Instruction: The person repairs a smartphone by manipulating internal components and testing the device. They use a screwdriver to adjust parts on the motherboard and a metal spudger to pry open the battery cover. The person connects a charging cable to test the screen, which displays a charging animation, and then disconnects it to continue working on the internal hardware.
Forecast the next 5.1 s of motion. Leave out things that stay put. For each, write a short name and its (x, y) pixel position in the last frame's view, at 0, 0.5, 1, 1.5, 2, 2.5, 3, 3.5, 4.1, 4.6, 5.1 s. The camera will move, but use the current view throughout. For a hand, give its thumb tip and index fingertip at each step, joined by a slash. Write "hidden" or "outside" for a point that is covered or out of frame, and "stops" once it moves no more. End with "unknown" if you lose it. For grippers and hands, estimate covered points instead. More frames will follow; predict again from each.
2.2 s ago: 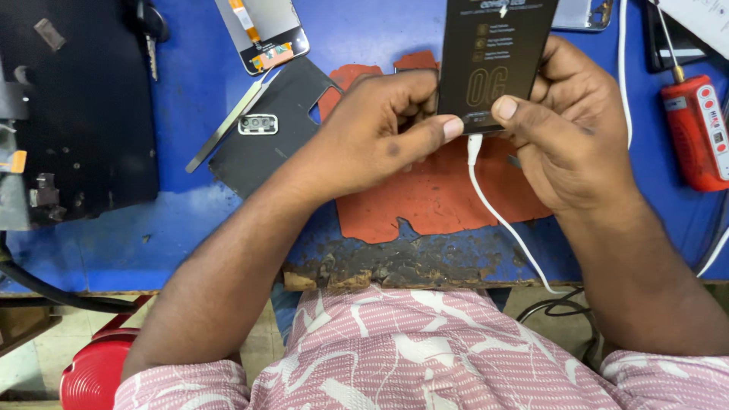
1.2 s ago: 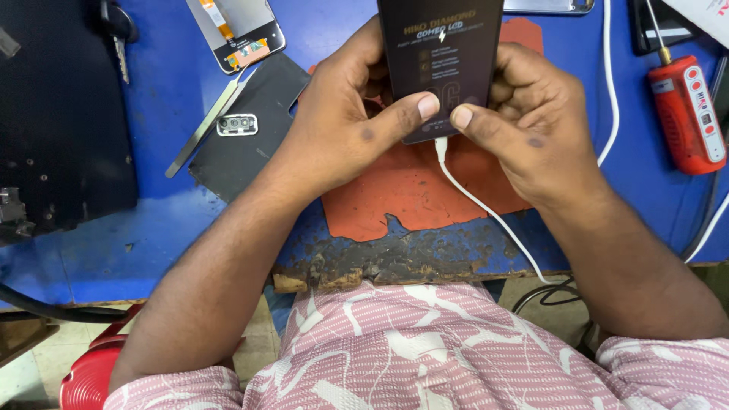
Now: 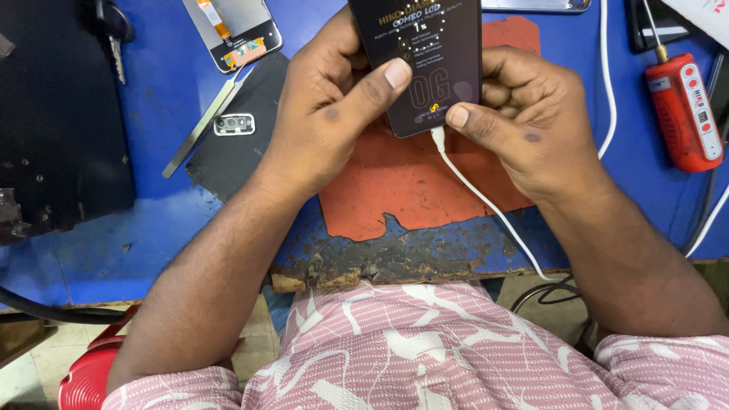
smartphone with exposed battery: (421, 50) (428, 53) (429, 52) (438, 54) (431, 49) (395, 69) (413, 85) (412, 87) (397, 65) (441, 60) (388, 46)
white charging cable: (476, 192) (476, 196) (474, 194) (473, 195) (476, 201) (522, 205) (522, 205) (522, 205) (522, 205) (509, 203) (462, 135)
left hand: (401, 71)/(406, 41) (403, 71)/(410, 50) (403, 78)/(408, 46) (412, 84)/(417, 49) (409, 80)/(411, 45) (398, 79)/(384, 47) (416, 93)/(404, 53) (422, 97)/(408, 56) (400, 78)/(386, 39) (402, 65)/(415, 38) (367, 36)/(368, 32)
right hand: (454, 111)/(449, 76) (456, 114)/(449, 84) (470, 124)/(456, 89) (457, 120)/(450, 86) (449, 113)/(452, 92) (464, 143)/(458, 98) (478, 105)/(488, 109) (474, 111)/(487, 115) (439, 134)/(462, 104) (469, 95)/(487, 81) (458, 149)/(468, 121)

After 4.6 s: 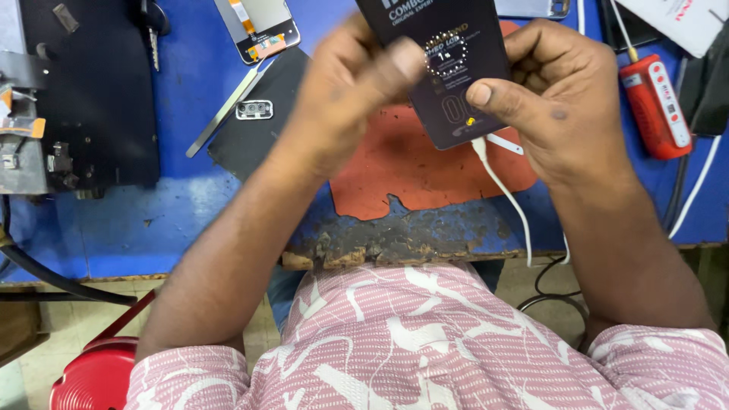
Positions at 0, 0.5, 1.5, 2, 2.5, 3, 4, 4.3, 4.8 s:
smartphone with exposed battery: (442, 55) (389, 40) (414, 168) (402, 172) (407, 166) (384, 178) (399, 175) (412, 171) (420, 176)
white charging cable: (507, 194) (459, 131) (464, 125) stops
metal tweezers: (228, 107) (228, 107) (256, 91) (315, 125) (485, 125) (395, 213) (412, 208) (419, 190) (432, 158)
left hand: (406, 56)/(417, 32) (370, 28)/(370, 25) (242, 124)/(233, 105) (301, 167)/(288, 162) (375, 205)/(360, 156) (373, 207)/(352, 134) (377, 213)/(370, 181) (373, 213)/(381, 193) (390, 226)/(393, 204)
right hand: (469, 90)/(486, 76) (455, 145)/(465, 118) (446, 186)/(437, 176) (460, 181)/(468, 162) (456, 153)/(451, 145) (423, 197)/(398, 186) (420, 191)/(403, 186) (435, 175)/(434, 171) (434, 184)/(447, 167)

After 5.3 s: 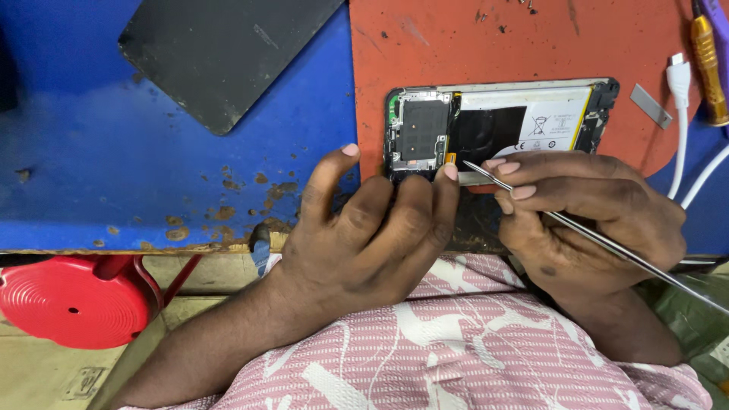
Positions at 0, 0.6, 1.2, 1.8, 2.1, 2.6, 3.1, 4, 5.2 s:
smartphone with exposed battery: (499, 128) (499, 133) (496, 131) (496, 125) (479, 126) (487, 121) (493, 141) (496, 104) (500, 109)
metal tweezers: (592, 236) (587, 241) (579, 235) (570, 236) (718, 147) outside hidden hidden hidden
small flat metal blade: (652, 106) (652, 106) (652, 106) (652, 106) (652, 106) (641, 83) (592, 118) (499, 186) (483, 194)
left hand: (428, 211)/(438, 180) (431, 217)/(436, 186) (429, 216)/(433, 185) (423, 211)/(444, 172) (404, 200)/(439, 170) (416, 207)/(442, 171) (427, 223)/(441, 167) (467, 233)/(454, 173) (463, 236)/(465, 172)
right hand: (494, 184)/(528, 179) (494, 184)/(519, 184) (482, 196)/(520, 192) (472, 201)/(496, 189) (672, 162)/(708, 138) (650, 133)/(659, 112) (666, 118)/(689, 113) (509, 195)/(522, 183) (472, 213)/(501, 195)

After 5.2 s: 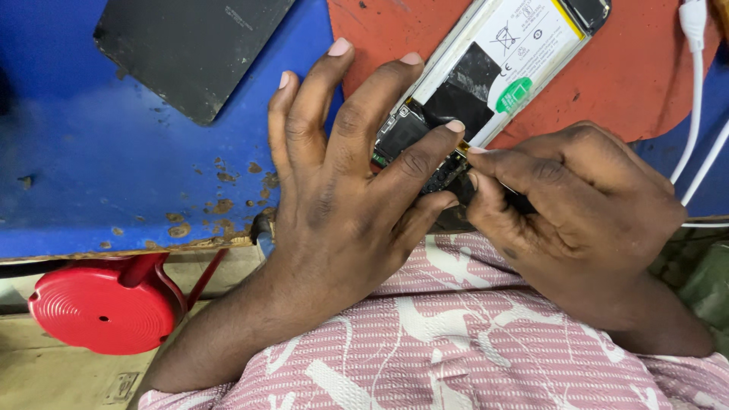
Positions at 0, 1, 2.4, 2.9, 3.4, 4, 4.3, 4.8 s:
smartphone with exposed battery: (484, 80) (485, 87) (485, 85) (488, 85) (486, 85) (488, 83) (485, 85) (470, 136)
small flat metal blade: (468, 155) (463, 155) (466, 158) (468, 158) (467, 158) (465, 159) (489, 146) (513, 155)
left hand: (457, 204)/(453, 139) (460, 204)/(433, 119) (464, 207)/(433, 114) (466, 207)/(434, 114) (466, 207)/(430, 112) (467, 207)/(430, 111) (462, 211)/(425, 110) (378, 184)/(430, 96)
right hand: (463, 179)/(489, 157) (466, 167)/(483, 153) (464, 174)/(488, 159) (465, 174)/(489, 159) (468, 171)/(484, 157) (463, 169)/(478, 154) (507, 152)/(516, 137) (536, 115)/(565, 118)

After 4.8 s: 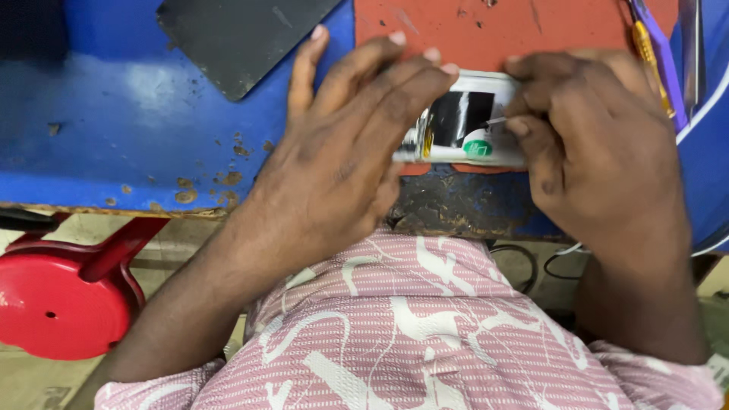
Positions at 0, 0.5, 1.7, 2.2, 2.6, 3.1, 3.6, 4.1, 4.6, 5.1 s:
smartphone with exposed battery: (465, 118) (455, 134) (459, 136) stops
small flat metal blade: (497, 121) (488, 180) (463, 120) stops
left hand: (390, 158)/(440, 77) (409, 161)/(431, 120) (423, 170)/(440, 130) stops
right hand: (514, 110)/(533, 108) (506, 177)/(514, 172) (478, 124)/(480, 106) (470, 127)/(474, 107) (466, 124)/(469, 108) (473, 126)/(474, 107) (471, 127)/(472, 107) (475, 123)/(475, 105) (474, 125)/(473, 108) (466, 127)/(469, 107)

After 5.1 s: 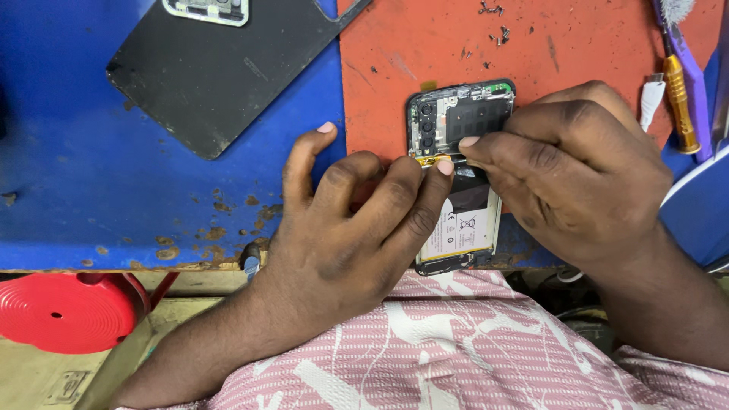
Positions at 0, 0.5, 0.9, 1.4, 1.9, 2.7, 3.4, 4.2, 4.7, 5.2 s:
right hand: (470, 159)/(474, 142) (475, 156)/(480, 141) (474, 159)/(477, 142) (478, 152)/(480, 141) (474, 157)/(479, 142) (477, 155)/(478, 142) (472, 156)/(473, 142) (481, 155)/(479, 139) (471, 153)/(476, 140) (483, 151)/(482, 141)

